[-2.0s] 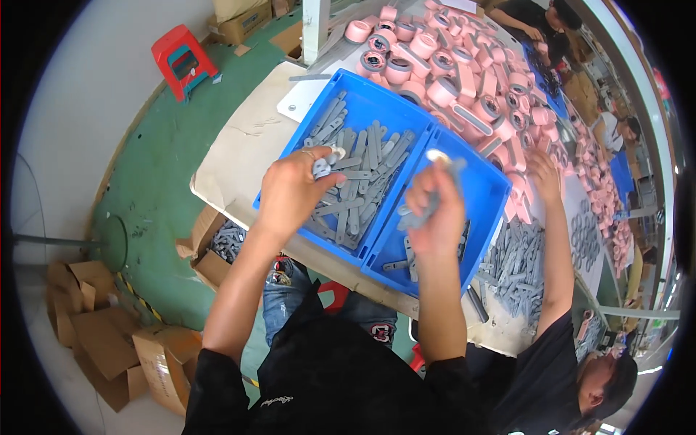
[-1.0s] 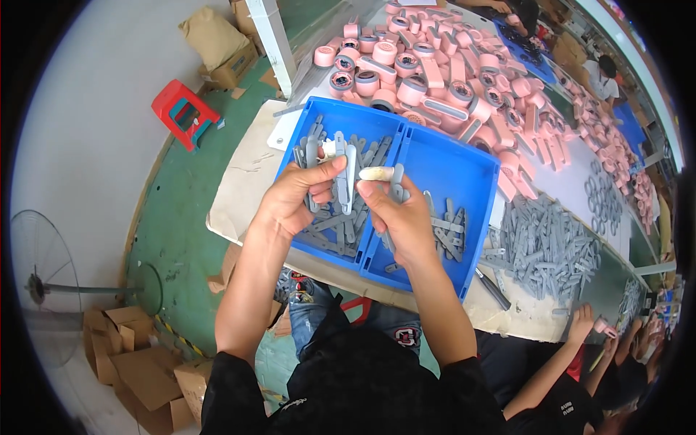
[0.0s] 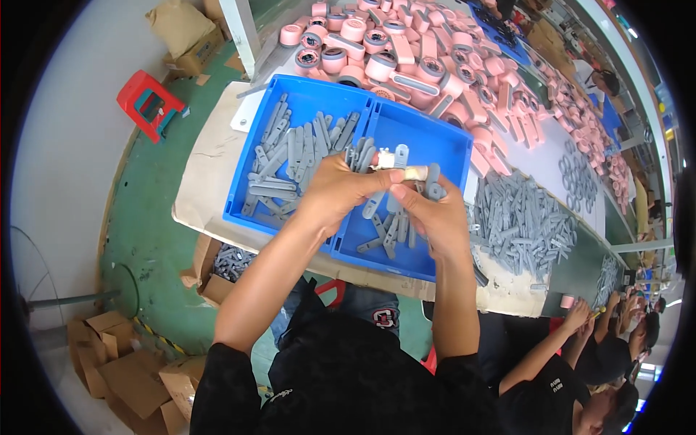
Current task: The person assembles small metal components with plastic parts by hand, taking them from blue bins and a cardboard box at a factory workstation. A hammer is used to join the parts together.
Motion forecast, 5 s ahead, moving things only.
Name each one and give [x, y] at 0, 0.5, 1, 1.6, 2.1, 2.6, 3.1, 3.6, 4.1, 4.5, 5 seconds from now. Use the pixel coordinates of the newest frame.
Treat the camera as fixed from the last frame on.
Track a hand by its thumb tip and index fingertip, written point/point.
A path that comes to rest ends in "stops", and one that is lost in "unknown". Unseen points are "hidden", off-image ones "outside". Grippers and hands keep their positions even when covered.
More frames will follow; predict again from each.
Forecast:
bunch of gray plastic strips: [362, 163] [355, 167] [337, 189] [340, 193] [316, 187] [302, 191] [336, 190] [393, 179] [407, 176] [408, 185] [408, 191]
bunch of gray plastic strips: [433, 187] [456, 208] [418, 204] [409, 203] [435, 207] [444, 213] [474, 228] [487, 215] [502, 230] [461, 218] [447, 236]
left hand: [399, 176]/[386, 174] [390, 167]/[385, 179] [351, 165]/[362, 173] [355, 175]/[369, 173] [340, 179]/[348, 174] [324, 184]/[332, 187] [366, 188]/[368, 190] [407, 189]/[405, 175] [410, 190]/[414, 174] [426, 196]/[421, 187] [432, 220]/[425, 203]
right hand: [397, 188]/[400, 178] [431, 204]/[427, 204] [413, 176]/[397, 185] [376, 201]/[384, 192] [406, 203]/[417, 199] [417, 207]/[427, 204] [452, 217]/[461, 213] [464, 200]/[472, 196] [487, 214]/[490, 212] [444, 209]/[446, 201] [443, 214]/[441, 208]

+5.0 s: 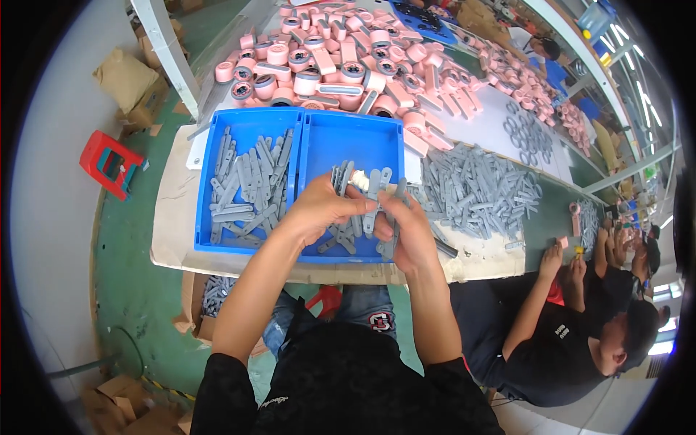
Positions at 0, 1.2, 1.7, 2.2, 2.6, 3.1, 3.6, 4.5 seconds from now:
bunch of gray plastic strips: [348, 185] [349, 187] [313, 201] [309, 207] [303, 201] hidden hidden hidden
bunch of gray plastic strips: [394, 215] [474, 178] hidden hidden hidden hidden hidden hidden
left hand: [375, 205]/[366, 192] [362, 183]/[366, 171] [321, 188]/[326, 191] [319, 201]/[323, 203] [316, 195]/[321, 183] [332, 180]/[316, 147] [324, 189]/[331, 171] [273, 192]/[271, 172]
right hand: [383, 196]/[382, 192] [480, 160]/[475, 169] [493, 147]/[490, 154] [449, 219]/[450, 207] [400, 254]/[415, 230] [412, 248]/[410, 242] [399, 194]/[394, 192] [406, 218]/[401, 215]

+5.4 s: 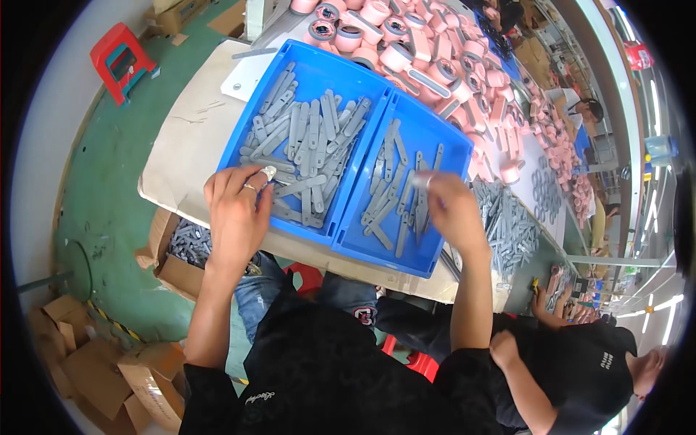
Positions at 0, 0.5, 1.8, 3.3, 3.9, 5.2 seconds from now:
bunch of gray plastic strips: hidden hidden [314, 128] [231, 171] [229, 179] [182, 210]
left hand: [270, 191]/[269, 176] [283, 202]/[282, 192] [321, 127]/[321, 125] [229, 146]/[242, 132] [236, 158]/[248, 142] [190, 185]/[199, 202]
right hand: [433, 197]/[418, 186] [330, 136]/[338, 110] [339, 139]/[335, 130] [342, 111]/[342, 100] [310, 130]/[331, 105] [291, 173]/[292, 154]

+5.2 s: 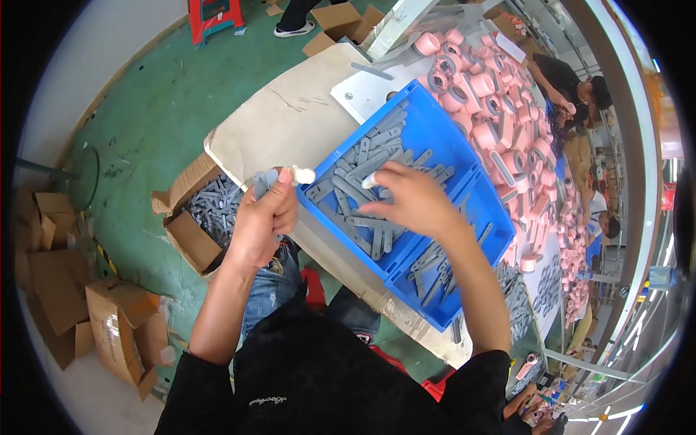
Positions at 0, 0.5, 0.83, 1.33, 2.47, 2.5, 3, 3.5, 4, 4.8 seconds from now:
bunch of gray plastic strips: [266, 189] [344, 184] [276, 185] [267, 207] [326, 174] [340, 175] [295, 193] [376, 188] [380, 183] [267, 178]
few gray plastic strips: hidden hidden hidden [397, 183] [396, 190] [396, 197] [424, 199] [411, 213] [405, 215] hidden
left hand: [288, 170]/[287, 191] [365, 167]/[362, 163] [277, 150]/[296, 165] [274, 173]/[280, 199] [356, 165]/[352, 161] [365, 167]/[361, 161] [315, 159]/[325, 167] [402, 212]/[394, 181] [408, 205]/[402, 182] [287, 162]/[285, 182]
right hand: [375, 201]/[382, 184] [380, 195]/[376, 197] [379, 202]/[386, 188] [398, 185]/[400, 184] [383, 195]/[387, 197] [381, 198]/[385, 202] [431, 159]/[404, 166] [441, 169]/[380, 163] [443, 167]/[387, 165] [390, 205]/[390, 187]

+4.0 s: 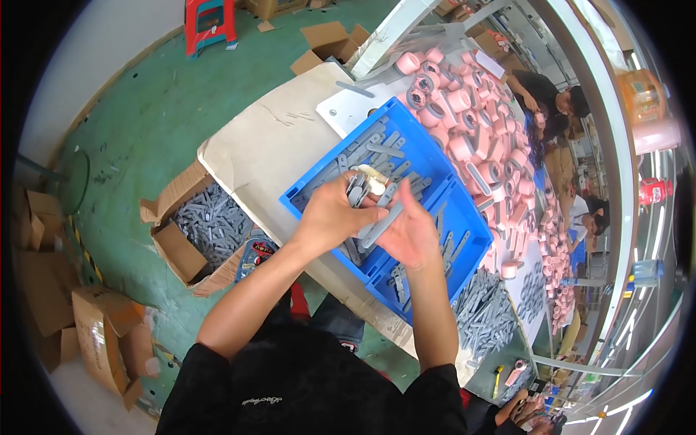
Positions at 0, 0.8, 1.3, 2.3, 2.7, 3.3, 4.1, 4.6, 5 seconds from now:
bunch of gray plastic strips: [358, 191] [255, 185] [238, 220] [259, 203] [290, 174] [274, 195] [245, 181] [265, 216] [258, 214]
left hand: [384, 211]/[378, 191] [273, 171]/[271, 189] [248, 209]/[248, 218] [294, 193]/[288, 194] [312, 153]/[315, 161] [297, 179]/[300, 179] [260, 169]/[269, 185] [289, 206]/[290, 202] [285, 204]/[284, 202]
right hand: [416, 175]/[365, 175] [368, 214]/[368, 197] [366, 197]/[359, 181] [357, 181]/[351, 170] [372, 192]/[374, 178] [369, 194]/[382, 193] [362, 230]/[357, 221] [381, 188]/[374, 178] [354, 200]/[347, 192]

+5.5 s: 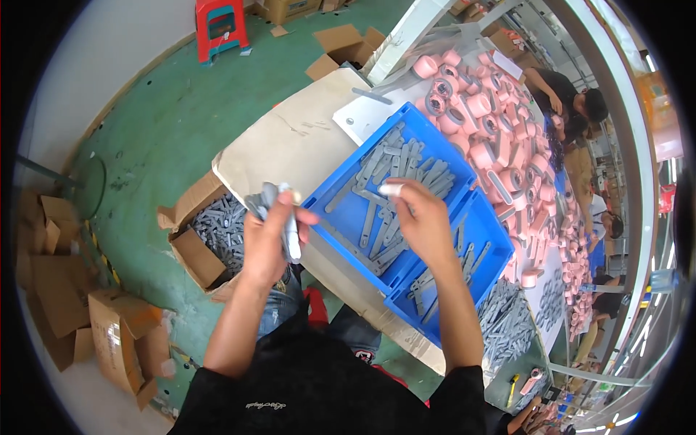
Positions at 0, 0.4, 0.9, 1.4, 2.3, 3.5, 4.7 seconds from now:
bunch of gray plastic strips: [275, 215] [273, 219] [284, 222] [312, 222] [304, 218] [381, 233] hidden
left hand: [292, 193]/[306, 208] [300, 210]/[298, 202] [312, 214]/[308, 209] [336, 213]/[335, 215] [325, 202]/[323, 212] [407, 237]/[402, 226] [513, 298]/[507, 275]
right hand: [394, 200]/[389, 184] [404, 227]/[379, 218] [373, 218]/[380, 210] [372, 223]/[366, 215] [393, 178]/[393, 165] [412, 246]/[412, 231] [441, 346]/[453, 340]

